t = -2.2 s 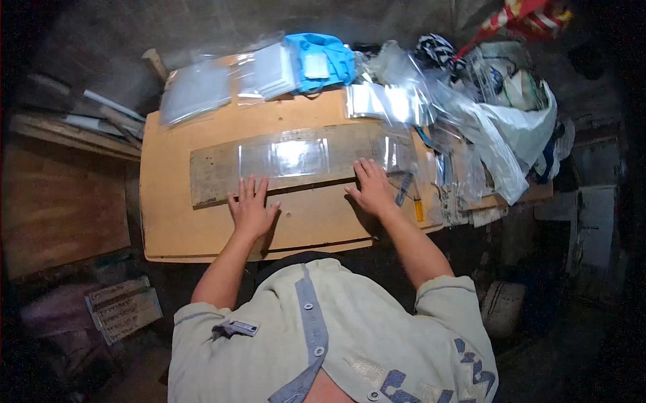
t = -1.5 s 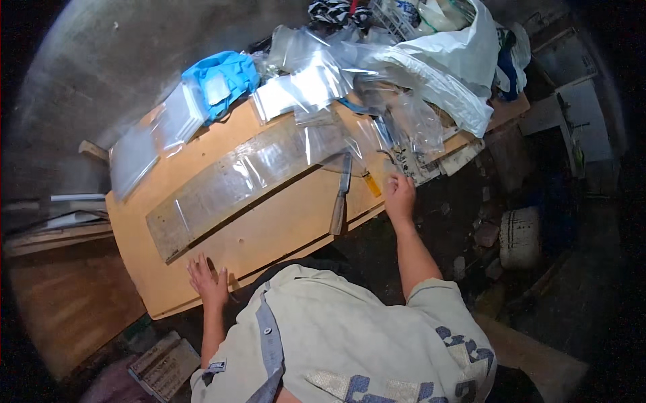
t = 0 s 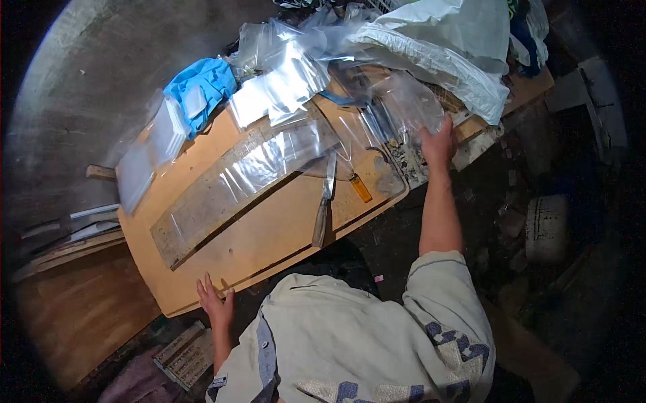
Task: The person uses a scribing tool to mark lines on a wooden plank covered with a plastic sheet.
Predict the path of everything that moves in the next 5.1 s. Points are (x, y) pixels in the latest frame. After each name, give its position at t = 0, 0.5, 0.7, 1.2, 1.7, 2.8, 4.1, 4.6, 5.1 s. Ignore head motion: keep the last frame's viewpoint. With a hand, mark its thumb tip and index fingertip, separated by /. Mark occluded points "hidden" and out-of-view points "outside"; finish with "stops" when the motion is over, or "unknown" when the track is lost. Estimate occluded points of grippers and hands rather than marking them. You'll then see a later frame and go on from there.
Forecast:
wooden-handled scribing tool: hidden hidden hidden hidden (368, 185) (265, 195) (233, 217) (233, 217) (237, 214)
left hand: (231, 291)/(204, 272) (225, 295)/(199, 277) (226, 292)/(199, 275) (234, 285)/(209, 265) (226, 276)/(202, 258) (188, 252)/(173, 244) (239, 241)/(218, 219) (233, 235)/(214, 218) (234, 235)/(213, 218)
right hand: (422, 125)/(448, 112) (432, 109)/(439, 95) (443, 113)/(443, 102) (463, 124)/(469, 118) (364, 193)/(366, 184) (273, 193)/(253, 179) (234, 209)/(219, 200) (234, 209)/(220, 199) (239, 206)/(224, 197)

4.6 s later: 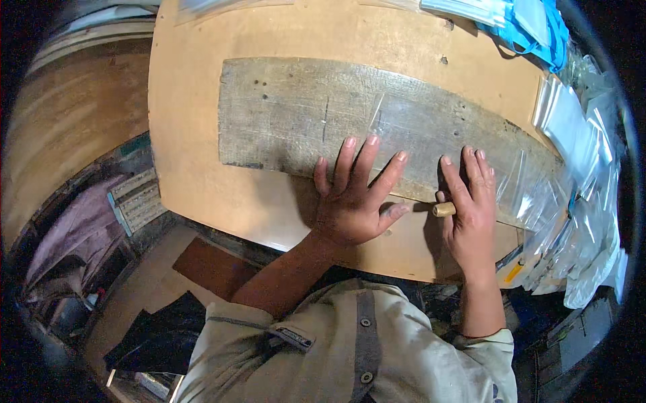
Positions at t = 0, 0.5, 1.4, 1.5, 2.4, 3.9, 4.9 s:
wooden-handled scribing tool: (445, 210) (452, 212) (452, 208) (454, 208) hidden (557, 214) (553, 216)
long clear plastic sheet: (472, 145) (473, 150) (473, 144) (473, 145) (453, 153) (458, 153) (458, 153)
left hand: (403, 208)/(399, 159) (405, 209)/(399, 159) (399, 203)/(396, 154) (399, 203)/(397, 155) (388, 189)/(372, 141) (383, 188)/(361, 136) (379, 184)/(363, 135)
right hand: (449, 191)/(446, 160) (457, 194)/(452, 162) (454, 191)/(451, 160) (455, 192)/(453, 160) (464, 208)/(471, 175) (559, 199)/(552, 193) (548, 199)/(546, 200)

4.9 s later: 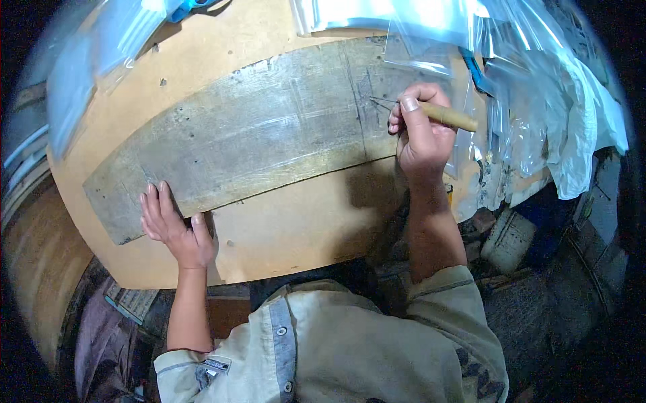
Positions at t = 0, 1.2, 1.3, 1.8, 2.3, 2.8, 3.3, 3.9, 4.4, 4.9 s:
wooden-handled scribing tool: (434, 112) (441, 113) (442, 113) (438, 113) (432, 114) (427, 115) (419, 116) (425, 117) (432, 113) (425, 115)
left hand: (197, 210)/(160, 183) (215, 206)/(174, 179) (215, 206)/(174, 180) (211, 205)/(171, 179) (207, 205)/(168, 180) (204, 206)/(166, 181) (201, 207)/(163, 182) (205, 207)/(166, 181) (217, 204)/(176, 178) (206, 206)/(167, 181)
right hand: (406, 96)/(405, 100) (422, 94)/(420, 97) (422, 94)/(420, 97) (421, 95)/(418, 98) (413, 96)/(412, 99) (401, 100)/(402, 104) (391, 103)/(392, 108) (396, 102)/(395, 108) (407, 100)/(408, 103) (400, 99)/(400, 104)

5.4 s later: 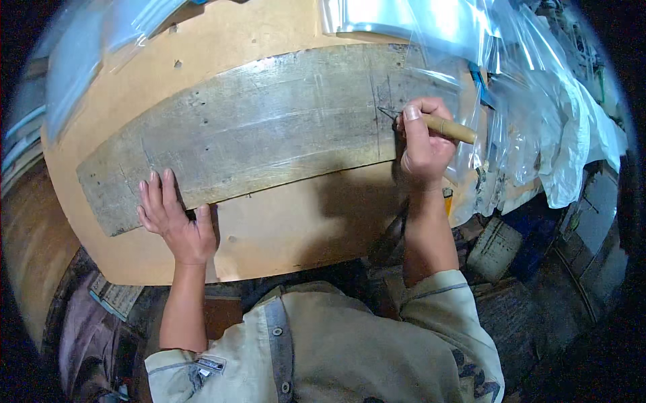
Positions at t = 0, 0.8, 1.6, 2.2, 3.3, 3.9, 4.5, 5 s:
wooden-handled scribing tool: (432, 123) (428, 121) (421, 122) (451, 126) (455, 128) (459, 128) (461, 132) (432, 131)
long clear plastic sheet: (257, 124) (257, 124) (257, 124) (262, 124) (268, 122) (239, 132) (275, 120) (238, 131)
right hand: (406, 108)/(406, 113) (403, 108)/(404, 111) (396, 105)/(394, 111) (432, 105)/(428, 106) (437, 109)/(430, 101) (440, 108)/(432, 103) (438, 110)/(430, 104) (412, 112)/(407, 108)

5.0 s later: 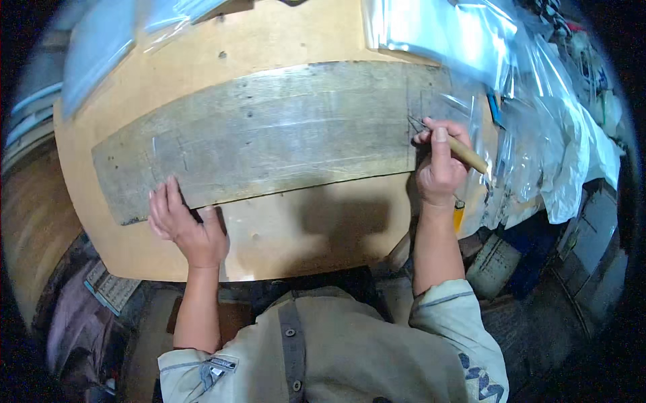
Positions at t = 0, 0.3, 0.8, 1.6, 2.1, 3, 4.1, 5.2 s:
wooden-handled scribing tool: (454, 146) (452, 148) (450, 149) (450, 146) (453, 146) (456, 144) (479, 144) (470, 134)
long clear plastic sheet: (278, 129) (279, 127) (281, 126) (281, 126) (281, 126) (281, 126) (324, 117) (301, 124)
right hand: (438, 128)/(434, 125) (435, 128)/(432, 125) (431, 128)/(427, 126) (433, 128)/(429, 125) (435, 126)/(433, 123) (441, 125)/(436, 121) (465, 123)/(456, 121) (457, 115)/(449, 115)

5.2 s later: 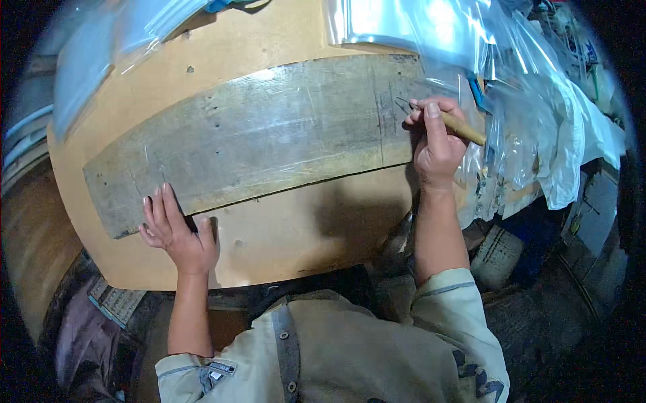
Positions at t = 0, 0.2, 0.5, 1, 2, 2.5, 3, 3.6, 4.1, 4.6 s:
wooden-handled scribing tool: (448, 122) (450, 121) (446, 139) (473, 147) (433, 137) (452, 138) (465, 136) (471, 135) (465, 133) (450, 134)
long clear plastic sheet: (268, 129) (276, 124) (288, 131) (302, 134) (280, 140) (269, 138) (308, 121) (267, 130) (259, 134) (261, 140)
left hand: (203, 213)/(165, 187) (203, 216)/(167, 187) (204, 221)/(169, 188) (205, 221)/(169, 189) (203, 223)/(169, 192) (226, 220)/(187, 187) (217, 218)/(191, 171) (190, 225)/(188, 174) (183, 237)/(183, 170) (185, 236)/(170, 171)
right hand: (431, 102)/(424, 104) (433, 101)/(426, 102) (422, 118)/(420, 115) (439, 126)/(438, 120) (411, 122)/(405, 121) (436, 125)/(429, 118) (448, 122)/(438, 116) (452, 118)/(441, 113) (445, 115)/(435, 112) (430, 115)/(424, 116)

